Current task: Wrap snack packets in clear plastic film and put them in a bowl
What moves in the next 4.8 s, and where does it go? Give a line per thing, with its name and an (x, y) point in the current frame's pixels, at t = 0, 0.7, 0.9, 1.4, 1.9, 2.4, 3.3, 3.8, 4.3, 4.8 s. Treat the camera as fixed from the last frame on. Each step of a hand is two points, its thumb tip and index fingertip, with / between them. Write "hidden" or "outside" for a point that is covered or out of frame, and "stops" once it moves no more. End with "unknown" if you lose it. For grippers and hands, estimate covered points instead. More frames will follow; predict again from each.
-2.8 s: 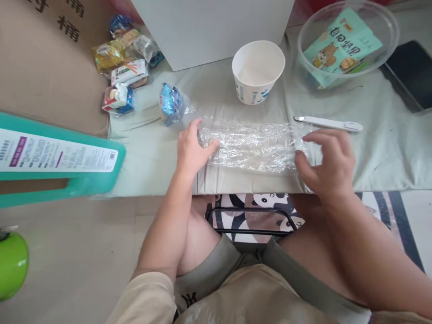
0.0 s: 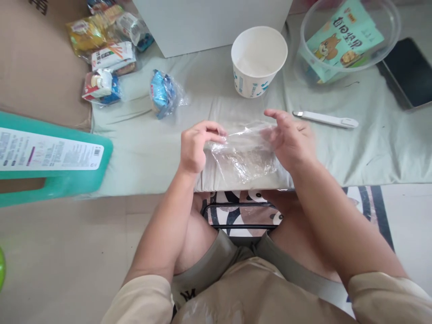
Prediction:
clear plastic film: (244, 153) (238, 141) (238, 142) (249, 132) (250, 148) (244, 132) (249, 138) (251, 145) (247, 141) (287, 39)
left hand: (208, 127)/(225, 145) (219, 128)/(213, 122) (224, 133)/(213, 110) (235, 137)/(235, 134) (228, 136)/(222, 142) (220, 123)/(205, 109) (247, 130)/(247, 136) (249, 137)/(242, 123) (243, 132)/(230, 141) (260, 46)/(275, 36)
right hand: (278, 113)/(259, 125) (257, 138)/(270, 96) (253, 138)/(257, 116) (254, 137)/(253, 136) (272, 130)/(260, 144) (252, 139)/(258, 137) (249, 139)/(257, 124) (249, 139)/(255, 135) (253, 128)/(257, 133) (275, 110)/(279, 118)

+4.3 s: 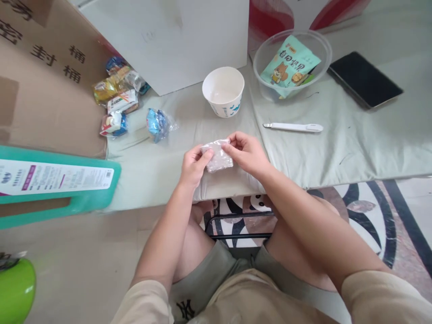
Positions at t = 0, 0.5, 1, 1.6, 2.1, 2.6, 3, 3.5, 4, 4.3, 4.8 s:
clear plastic film: (217, 156) (234, 78) (228, 86) (222, 95) stops
blue snack packets: (157, 124) hidden hidden (162, 121) (217, 148) (208, 131) (211, 135) (199, 129) (203, 138) (203, 141) (215, 151)
clear plastic film: (167, 126) hidden hidden (170, 125) (218, 151) (205, 136) (215, 138) (200, 128) (206, 135) (205, 138) (205, 150)
white utility knife: (293, 127) (293, 127) (293, 127) (293, 127) (293, 127) (283, 126) (246, 137) (217, 153) (241, 148) (249, 137) (239, 141)
left hand: (214, 149)/(209, 156) (219, 83)/(226, 77) unknown
right hand: (218, 145)/(227, 148) (238, 128)/(241, 135) (235, 125)/(238, 131) (220, 143)/(222, 148) (217, 146)/(223, 133) (281, 133)/(280, 119) (242, 137)/(241, 134) (216, 153)/(224, 169) (250, 153)/(243, 146) (260, 139)/(256, 130) (225, 160)/(214, 144)

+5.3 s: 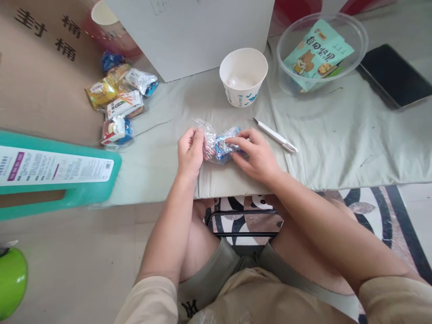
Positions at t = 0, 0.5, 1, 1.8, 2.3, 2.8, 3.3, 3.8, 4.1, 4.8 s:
blue snack packets: (228, 144) (231, 137) (235, 140) (235, 140) (235, 140) (231, 141) (232, 140) (302, 92) (339, 0) (316, 53)
clear plastic film: (213, 144) (229, 137) (231, 140) (228, 157) (228, 158) (225, 163) (231, 164) (237, 155) (237, 155) (224, 151)
left hand: (201, 126)/(202, 141) (179, 136)/(181, 143) (190, 132)/(190, 133) (211, 182)/(209, 189) (200, 162)/(201, 162) (207, 174)/(212, 163) (218, 132)/(214, 116) (222, 136)/(217, 119) (222, 137)/(218, 120) (191, 129)/(185, 113)
right hand: (232, 153)/(225, 144) (280, 131)/(278, 128) (280, 129)/(281, 114) (254, 162)/(250, 163) (265, 157)/(263, 155) (240, 153)/(228, 139) (236, 153)/(226, 127) (286, 115)/(302, 69) (315, 50)/outside (238, 195)/(222, 181)

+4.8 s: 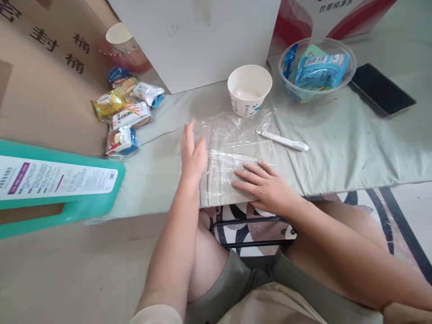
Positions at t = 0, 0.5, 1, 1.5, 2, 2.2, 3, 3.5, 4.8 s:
clear plastic film: (233, 157) (227, 155) (231, 151) (242, 150) (243, 151) (245, 155) (248, 159) (242, 172) (253, 167)
left hand: (201, 138)/(195, 123) (227, 193)/(235, 180) (200, 166)/(206, 165) (199, 166)/(201, 171) (198, 146)/(198, 151) (199, 153)/(199, 155) (215, 164)/(208, 149) (168, 144)/(191, 138) (240, 156)/(233, 153)
right hand: (248, 202)/(232, 188) (257, 169)/(254, 168) (267, 171)/(264, 171) (291, 131)/(290, 142) (294, 137)/(288, 149) (290, 137)/(290, 141) (270, 155)/(270, 130) (238, 167)/(244, 170) (313, 124)/(307, 114)

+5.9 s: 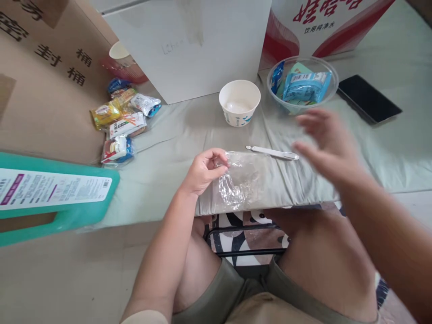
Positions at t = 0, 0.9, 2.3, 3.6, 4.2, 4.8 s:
clear plastic film: (240, 180) (242, 163) (246, 156) (243, 104) (239, 103) (239, 103)
left hand: (230, 170)/(221, 164) (233, 161)/(229, 155) (245, 158)/(241, 149) (242, 99)/(248, 96) (142, 139)/(135, 126) (145, 141)/(141, 127)
right hand: (286, 141)/(301, 108) (256, 157)/(255, 153) (253, 158)/(250, 147) (270, 134)/(268, 138) (240, 151)/(240, 155) (234, 154)/(235, 157)

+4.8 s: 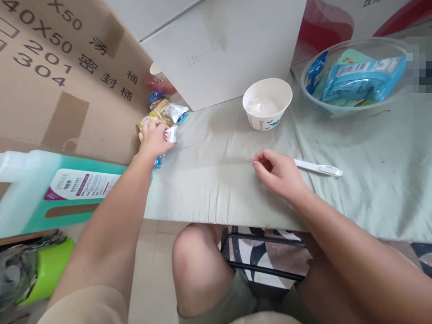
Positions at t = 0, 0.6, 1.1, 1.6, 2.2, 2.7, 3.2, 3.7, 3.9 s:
white utility knife: (312, 167) (312, 167) (302, 161) (276, 193) (281, 184) (285, 167) (278, 156) (265, 160) (261, 170)
film-wrapped white and red snack pack: (165, 134) (215, 165) (239, 163) (235, 173) (257, 171) (261, 163) (244, 156) (252, 161) (235, 161)
left hand: (173, 145)/(171, 132) (181, 144)/(195, 142) (228, 148)/(232, 146) unknown
right hand: (255, 164)/(257, 167) (281, 159)/(279, 158) (301, 166)/(299, 161) (256, 198)/(250, 183) (265, 183)/(263, 182) (275, 174)/(282, 180) (274, 170)/(267, 174) (266, 173)/(269, 190) (261, 178)/(267, 195)

